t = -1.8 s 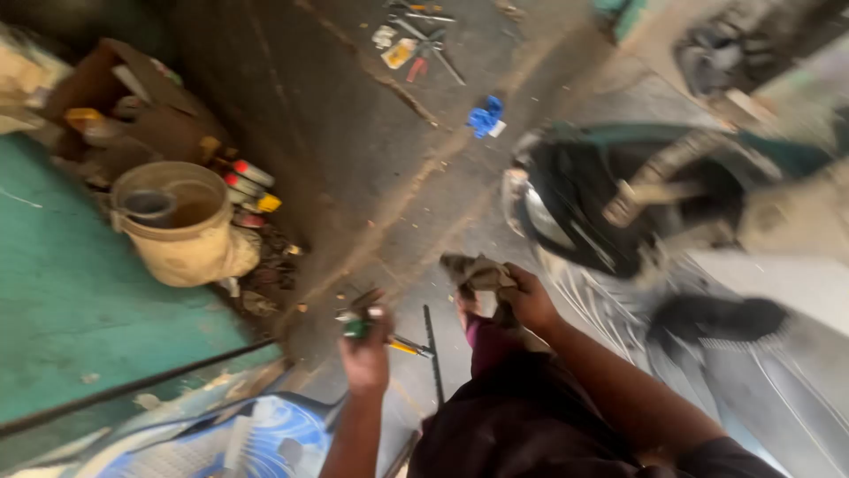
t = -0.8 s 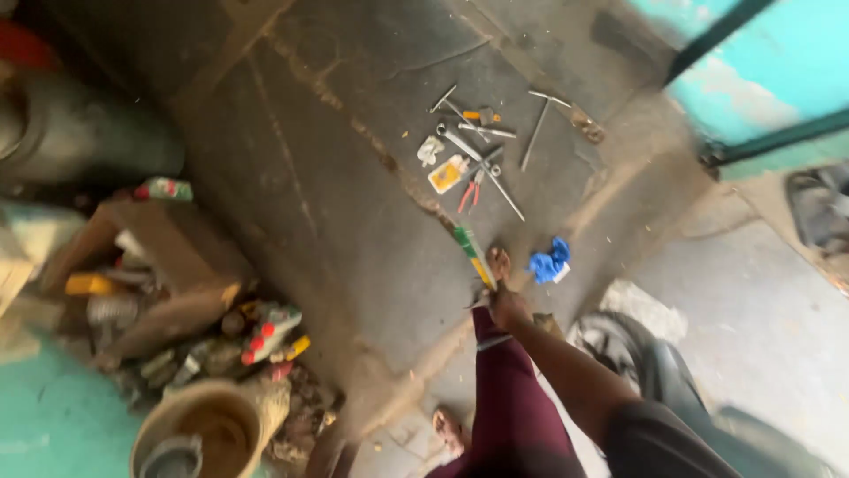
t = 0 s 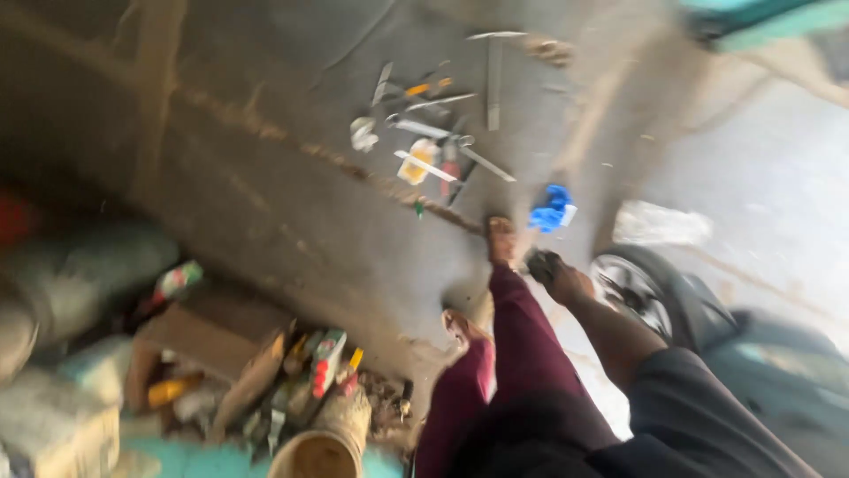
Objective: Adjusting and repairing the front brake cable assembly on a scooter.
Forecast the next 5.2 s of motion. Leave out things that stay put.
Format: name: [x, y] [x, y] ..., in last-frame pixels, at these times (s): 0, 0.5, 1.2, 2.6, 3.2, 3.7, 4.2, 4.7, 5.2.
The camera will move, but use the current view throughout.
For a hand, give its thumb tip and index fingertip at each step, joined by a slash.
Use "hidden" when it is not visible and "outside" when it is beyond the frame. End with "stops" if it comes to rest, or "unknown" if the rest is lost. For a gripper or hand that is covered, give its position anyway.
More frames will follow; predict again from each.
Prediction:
dirty brown rag: [541, 266] [640, 376] outside outside outside outside outside outside [514, 442]
right hand: [542, 284]/[549, 272] [651, 386]/[659, 383] outside outside outside outside outside outside outside

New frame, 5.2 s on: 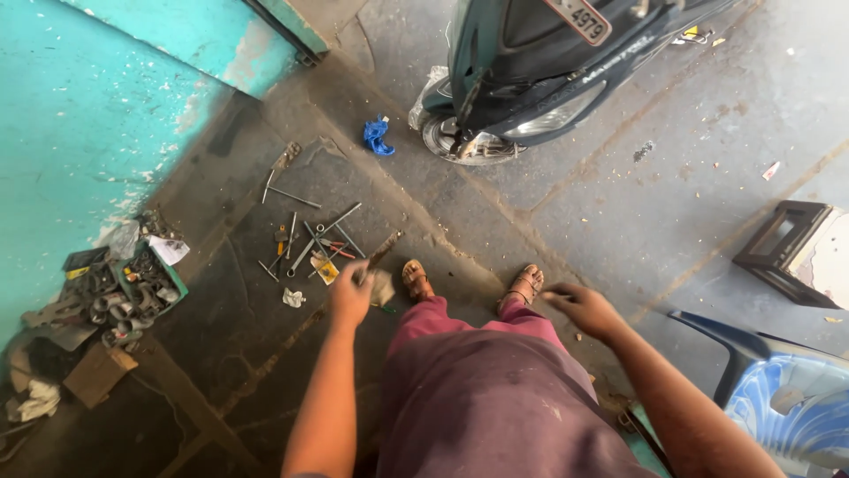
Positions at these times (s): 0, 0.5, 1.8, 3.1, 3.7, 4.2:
dirty brown rag: [377, 285] [329, 326] [472, 240] hidden [492, 249] [500, 228]
scooter front wheel with fender: [471, 138] [471, 138] [471, 138] [454, 152] [469, 149] [462, 150]
left hand: [374, 278]/[367, 263] [328, 315]/[332, 307] [422, 160]/[433, 164] [407, 105]/[413, 113] [422, 102]/[417, 103] [432, 85]/[432, 78]
right hand: [549, 298]/[548, 293] [536, 313]/[546, 319] [472, 236]/[475, 228] unknown

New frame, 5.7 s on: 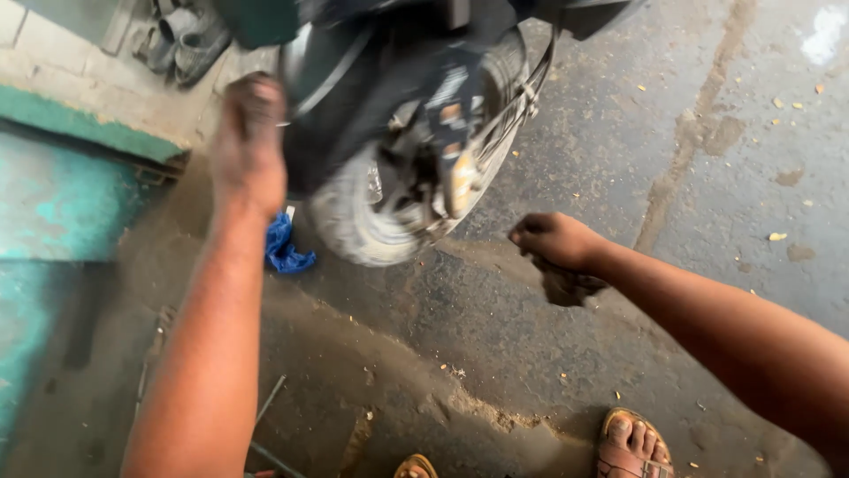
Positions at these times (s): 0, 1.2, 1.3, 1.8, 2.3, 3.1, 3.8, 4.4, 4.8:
dirty brown rag: [568, 279] [554, 386] [567, 378] [587, 433] [621, 350] [671, 375] [677, 420] [568, 370] [672, 293]
scooter front wheel with fender: [418, 153] [398, 233] [398, 233] [398, 233] [398, 233] [398, 233] [394, 185] [410, 168] [410, 168]
left hand: [270, 91]/[267, 74] [486, 331]/[546, 351] [482, 324]/[541, 337] [583, 388]/[590, 385] [493, 359]/[591, 342] [506, 293]/[538, 264] [195, 190]/[231, 200] [518, 307]/[592, 322] [615, 393]/[634, 363]
right hand: [516, 236]/[514, 237] [530, 408]/[540, 367] [564, 433]/[557, 368] [639, 471]/[625, 447] [591, 366]/[566, 345] [626, 356]/[627, 340] [624, 393]/[651, 389] [532, 397]/[514, 359] [638, 288]/[668, 279]

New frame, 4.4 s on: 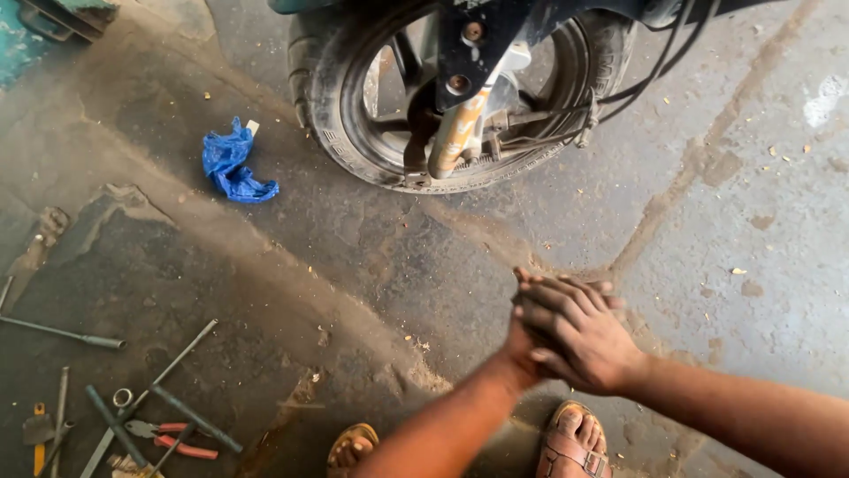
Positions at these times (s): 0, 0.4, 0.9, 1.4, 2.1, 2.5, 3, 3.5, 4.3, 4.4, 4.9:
dirty brown rag: [557, 332] [643, 277] [544, 325] [575, 323] [542, 416] [536, 395] stops
black front brake cable: [657, 73] [657, 73] [657, 73] [657, 73] [657, 73] [691, 61] [683, 39] [710, 19] [710, 23] [719, 20] [707, 16]
left hand: [515, 268]/[585, 288] [618, 349]/[629, 326] [542, 298]/[543, 310] [521, 287]/[604, 291] [511, 421]/[510, 385] [615, 238]/[595, 230] [626, 47]/[597, 57] outside/[638, 37] [643, 24]/[625, 38] [644, 15]/[629, 32] [668, 52]/[643, 63]
right hand: [538, 348]/[529, 309] [625, 264]/[649, 261] [562, 335]/[552, 317] [571, 324]/[561, 290] [585, 142]/[591, 138] [690, 38]/[705, 12] [655, 60]/[682, 37] [695, 34]/[681, 25] [685, 33]/[699, 13] [700, 28]/[713, 4] [694, 40]/[695, 36]

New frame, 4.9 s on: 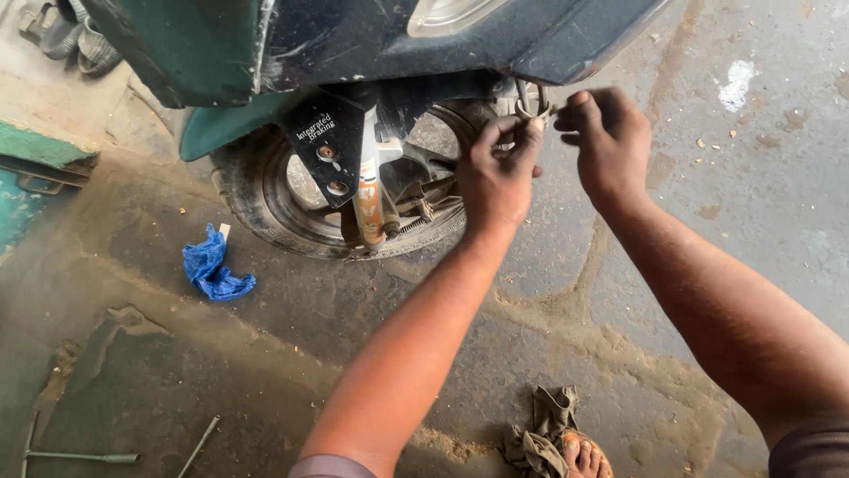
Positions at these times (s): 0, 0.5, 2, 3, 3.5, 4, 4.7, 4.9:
left hand: [537, 122]/[529, 126] [506, 133]/[508, 137] [520, 121]/[508, 106] [525, 119]/[500, 88] [497, 105]/[487, 100] [487, 103]/[486, 93] [489, 95]/[476, 100] [494, 114]/[475, 109]
right hand: [568, 98]/[573, 91] [536, 125]/[536, 94] [575, 119]/[573, 110] [545, 131]/[540, 122] [557, 82]/[545, 82] [544, 80]/[539, 78] [539, 70]/[531, 79] [551, 61]/[538, 71]

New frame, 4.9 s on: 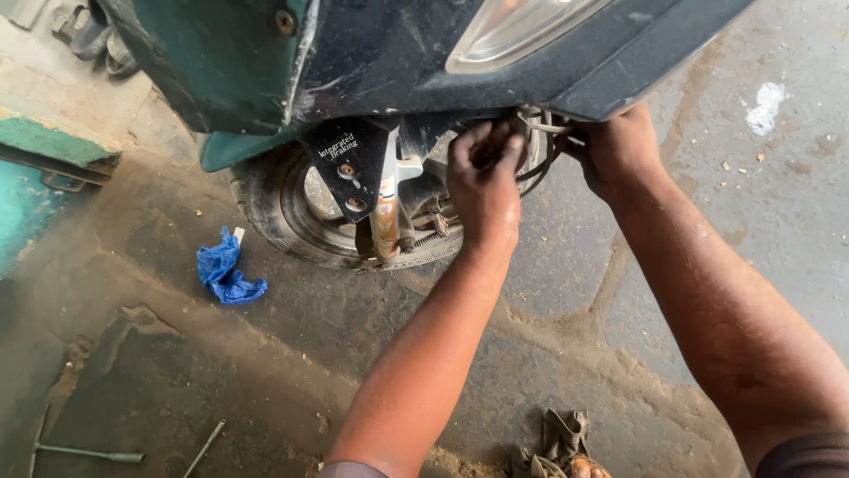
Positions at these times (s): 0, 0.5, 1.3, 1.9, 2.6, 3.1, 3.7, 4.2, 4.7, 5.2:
black front brake cable: [550, 143] [560, 139] [559, 142] [556, 144] [567, 146] [562, 158] [557, 164] [558, 160] stops
left hand: [516, 137]/[496, 130] [543, 119]/[519, 118] [540, 121]/[533, 124] [534, 122]/[524, 130] [539, 119]/[525, 116] [539, 126]/[526, 118] [540, 129]/[522, 129] [528, 143]/[509, 135] [526, 112]/[539, 97] [538, 122]/[533, 116]
right hand: [576, 85]/[562, 93] [587, 73]/[581, 78] [582, 101]/[582, 88] [579, 79]/[572, 87] [587, 143]/[593, 108] [574, 118]/[580, 106] [566, 130]/[574, 117] [571, 125]/[570, 117] [574, 119]/[578, 109] [576, 112]/[578, 107]

